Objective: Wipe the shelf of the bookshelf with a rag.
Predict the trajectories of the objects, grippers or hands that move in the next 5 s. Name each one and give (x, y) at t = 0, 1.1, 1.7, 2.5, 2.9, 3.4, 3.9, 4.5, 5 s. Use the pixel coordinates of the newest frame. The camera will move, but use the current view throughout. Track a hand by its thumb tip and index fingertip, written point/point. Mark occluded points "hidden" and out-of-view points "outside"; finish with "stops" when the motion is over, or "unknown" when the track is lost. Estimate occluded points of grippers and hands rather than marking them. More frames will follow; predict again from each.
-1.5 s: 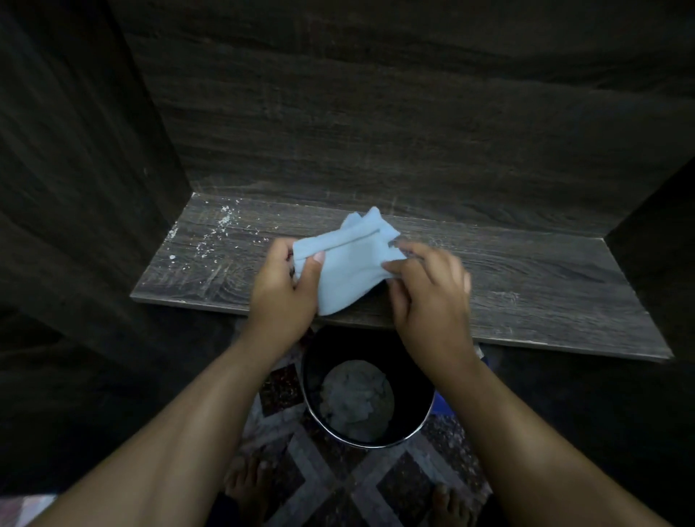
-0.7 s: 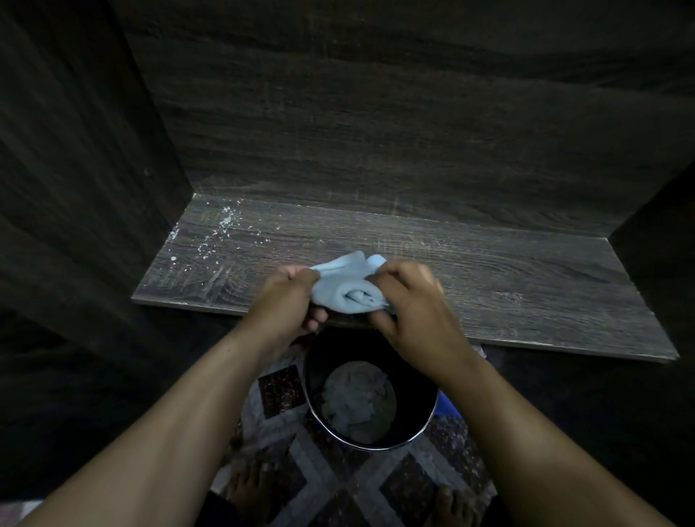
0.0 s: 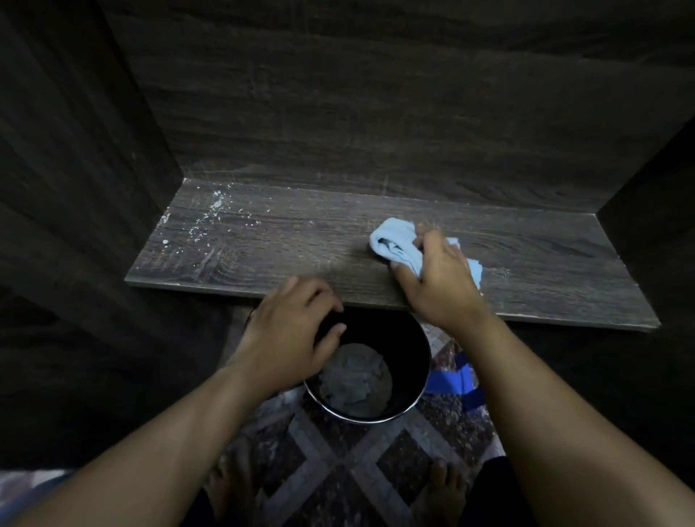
light blue rag: (410, 250) (394, 255) (383, 248) (347, 212) (337, 234) (352, 220) (282, 243) (271, 225) (250, 215)
round metal trash bin: (367, 364) (361, 378) (297, 387) (261, 370) (256, 365) (252, 367) (238, 362) (212, 359) (197, 365)
left hand: (341, 323)/(335, 307) (323, 421)/(331, 417) (261, 434)/(277, 413) (243, 383)/(261, 370) (234, 378)/(255, 365) (231, 373)/(239, 369) (213, 370)/(218, 368) (178, 362)/(183, 369) (148, 370)/(171, 372)
right hand: (396, 260)/(414, 232) (383, 275)/(381, 233) (362, 266)/(361, 229) (342, 227)/(342, 185) (320, 248)/(326, 209) (343, 226)/(348, 190) (287, 266)/(264, 229) (274, 244)/(259, 211) (263, 229)/(247, 200)

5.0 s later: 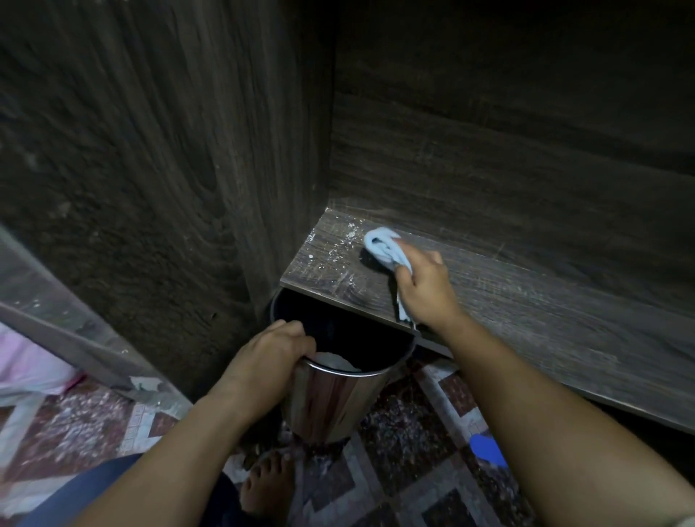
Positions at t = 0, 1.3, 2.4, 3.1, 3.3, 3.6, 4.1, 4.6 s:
light blue rag: (390, 252) (366, 308) (452, 264) (422, 299) (438, 303) (464, 305) (479, 316) (479, 316)
round metal trash bin: (339, 365) (341, 365) (368, 373) (389, 404) (410, 409) (434, 418) (455, 409) (459, 406)
left hand: (308, 359)/(309, 365) (298, 364)/(311, 360) (339, 365)/(339, 371) (358, 401)/(359, 397) (376, 404)/(381, 401) (412, 406)/(403, 408) (428, 414)/(428, 416) (427, 419)/(423, 398)
right hand: (400, 267)/(388, 239) (386, 311)/(362, 310) (448, 276)/(450, 254) (442, 314)/(430, 296) (467, 325)/(449, 293) (484, 356)/(466, 311) (481, 450)/(483, 433) (469, 482)/(468, 454)

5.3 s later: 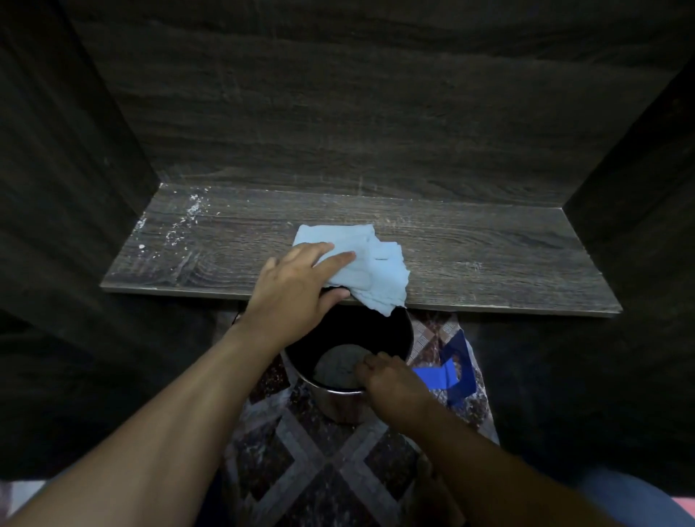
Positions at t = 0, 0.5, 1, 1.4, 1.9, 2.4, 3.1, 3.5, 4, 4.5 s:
light blue rag: (356, 261) (335, 255) (271, 201) (136, 185) (151, 215) (182, 214) (247, 234) (254, 233) (188, 163) (202, 181)
round metal trash bin: (347, 359) (335, 363) (280, 341) (253, 342) (281, 343) (275, 352) (285, 349) (284, 348) (273, 342) (278, 344)
left hand: (347, 291)/(350, 249) (296, 271)/(307, 236) (230, 229)/(214, 200) (106, 223)/(104, 184) (155, 229)/(126, 239) (175, 224)/(155, 234) (251, 253)/(235, 229) (243, 242)/(239, 220) (181, 169)/(161, 166) (197, 183)/(177, 188)
right hand: (370, 425)/(361, 393) (351, 392)/(346, 384) (271, 378)/(268, 366) (257, 375)/(251, 364) (285, 373)/(276, 360) (285, 375)/(280, 371) (299, 375)/(293, 371) (298, 373)/(292, 372) (285, 366)/(280, 358) (293, 366)/(286, 355)

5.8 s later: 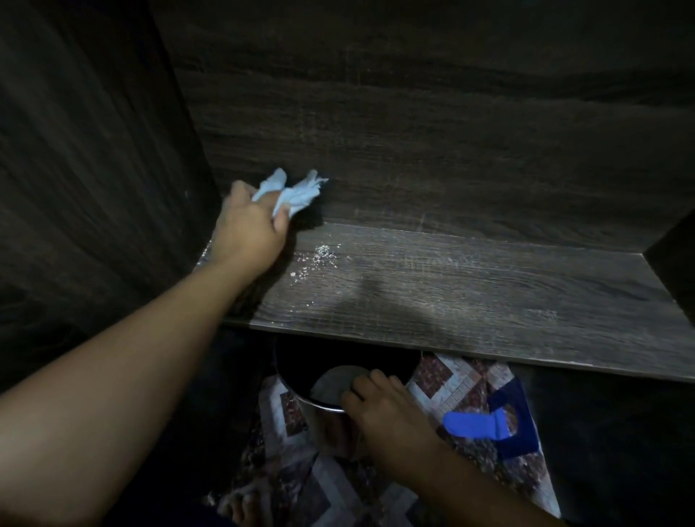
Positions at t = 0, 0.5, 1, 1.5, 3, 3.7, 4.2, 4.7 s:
light blue rag: (287, 195) (322, 245) (356, 303) (341, 234) (376, 267) (381, 305) (394, 333) (367, 310)
round metal trash bin: (343, 391) (346, 391) (350, 412) (355, 415) (376, 420) (377, 448) (390, 435) (384, 432)
left hand: (282, 208)/(277, 196) (305, 255)/(310, 239) (341, 313)/(347, 301) (321, 243)/(326, 228) (363, 276)/(368, 260) (369, 329)/(361, 304) (383, 341)/(374, 322) (354, 321)/(347, 302)
right hand: (360, 415)/(352, 411) (365, 417)/(354, 415) (372, 442)/(360, 430) (380, 443)/(365, 436) (400, 450)/(382, 437) (408, 492)/(382, 472) (410, 468)/(393, 445) (408, 459)/(382, 435)

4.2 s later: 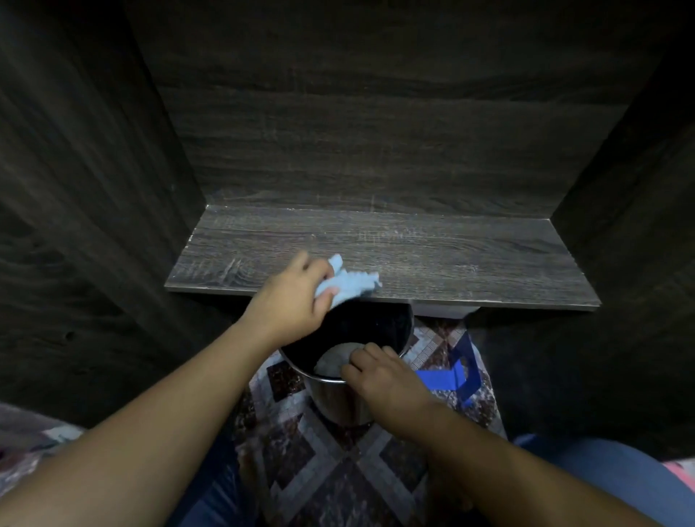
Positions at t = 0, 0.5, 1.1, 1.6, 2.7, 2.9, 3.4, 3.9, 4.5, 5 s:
light blue rag: (343, 283) (323, 268) (189, 209) (226, 222) (281, 217) (228, 181) (230, 199) (293, 212) (313, 214) (313, 230)
round metal trash bin: (345, 361) (341, 359) (316, 341) (323, 344) (328, 346) (325, 343) (329, 340) (335, 344) (344, 341) (341, 345)
left hand: (335, 289)/(329, 276) (312, 276)/(307, 263) (194, 239)/(195, 227) (235, 238)/(220, 231) (267, 227)/(276, 217) (225, 202)/(224, 181) (231, 213)/(211, 198) (284, 217)/(292, 209) (294, 220)/(310, 208) (307, 223)/(320, 221)
right hand: (360, 381)/(348, 368) (358, 375)/(340, 362) (340, 357)/(330, 356) (340, 362)/(335, 363) (344, 360)/(340, 359) (342, 358)/(336, 357) (348, 357)/(339, 352) (355, 362)/(343, 352) (363, 354)/(356, 352) (365, 358)/(356, 357)

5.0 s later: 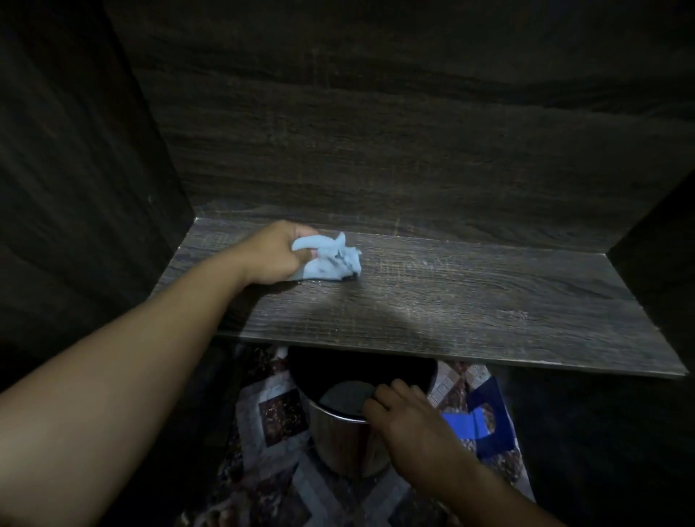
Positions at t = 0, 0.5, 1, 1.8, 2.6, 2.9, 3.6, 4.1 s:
light blue rag: (326, 259) (289, 234) (375, 305) (393, 358) (388, 339) (387, 303) (386, 233) (400, 283)
round metal trash bin: (356, 407) (356, 404) (370, 419) (377, 433) (378, 439) (378, 435) (393, 412) (388, 425)
left hand: (318, 250)/(336, 248) (283, 241)/(277, 228) (364, 309)/(366, 317) (382, 361)/(380, 363) (376, 344)/(371, 325) (376, 308)/(371, 296) (366, 253)/(378, 229) (360, 298)/(406, 275)
right hand: (387, 428)/(374, 424) (382, 440)/(370, 422) (398, 458)/(384, 439) (410, 479)/(390, 457) (411, 480)/(390, 463) (413, 470)/(393, 457) (425, 432)/(407, 424) (419, 458)/(404, 434)

